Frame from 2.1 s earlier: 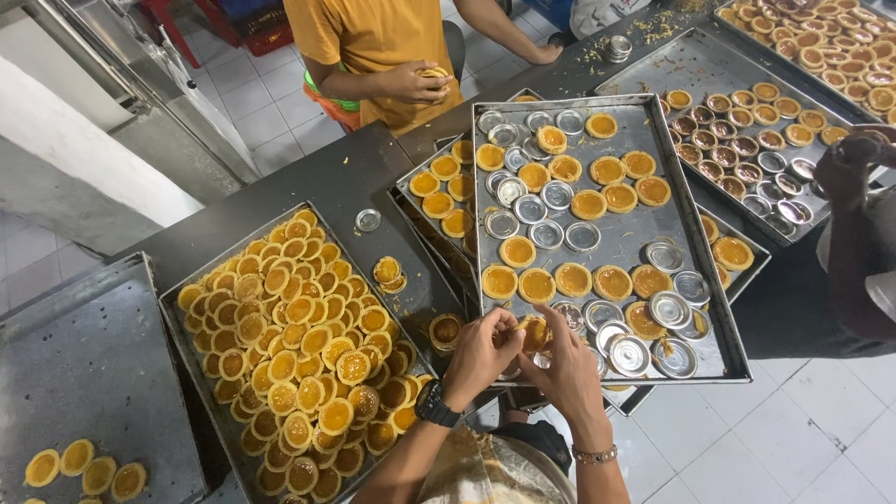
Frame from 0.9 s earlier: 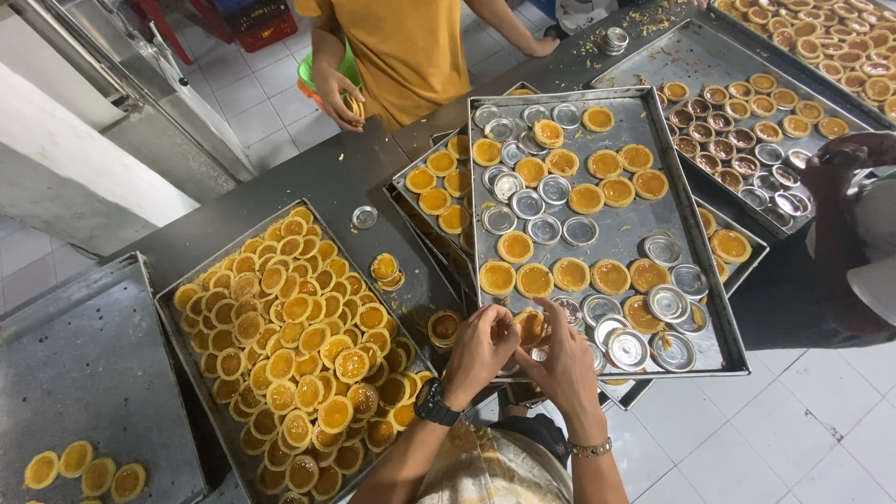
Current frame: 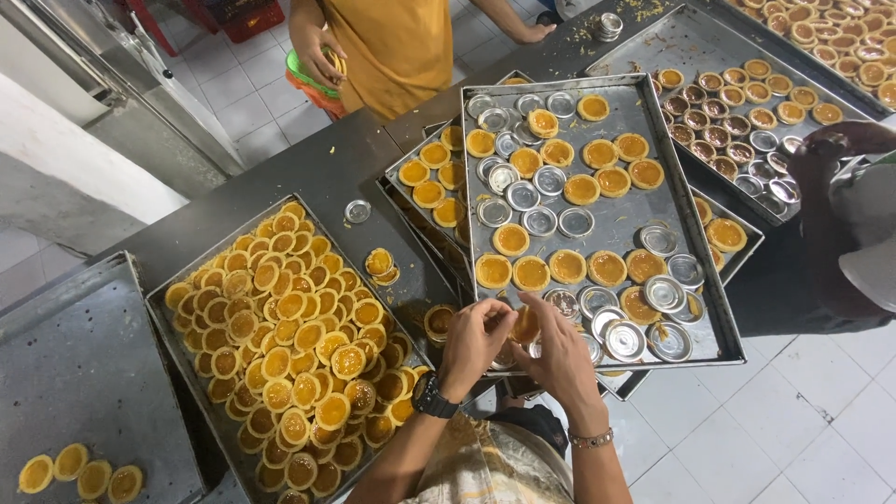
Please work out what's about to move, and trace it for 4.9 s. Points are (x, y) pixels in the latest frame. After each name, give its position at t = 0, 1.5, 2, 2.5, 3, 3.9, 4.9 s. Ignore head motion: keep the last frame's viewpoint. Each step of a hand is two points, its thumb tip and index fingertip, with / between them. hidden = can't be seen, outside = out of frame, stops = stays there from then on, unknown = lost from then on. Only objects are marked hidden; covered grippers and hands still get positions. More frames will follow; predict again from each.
small round metal tart mold: hidden hidden (523, 316) (526, 320) (520, 311) (503, 318) (488, 293)
left hand: (515, 313)/(513, 316) (514, 309)/(510, 306) (507, 306)/(516, 295) (510, 305)/(517, 290) (527, 323)/(527, 285) (509, 334)/(506, 284) (493, 313)/(485, 272)
right hand: (509, 350)/(521, 294) (509, 344)/(529, 292) (518, 335)/(543, 289) (519, 347)/(536, 292) (520, 330)/(537, 284) (522, 314)/(531, 291) (540, 314)/(554, 298)

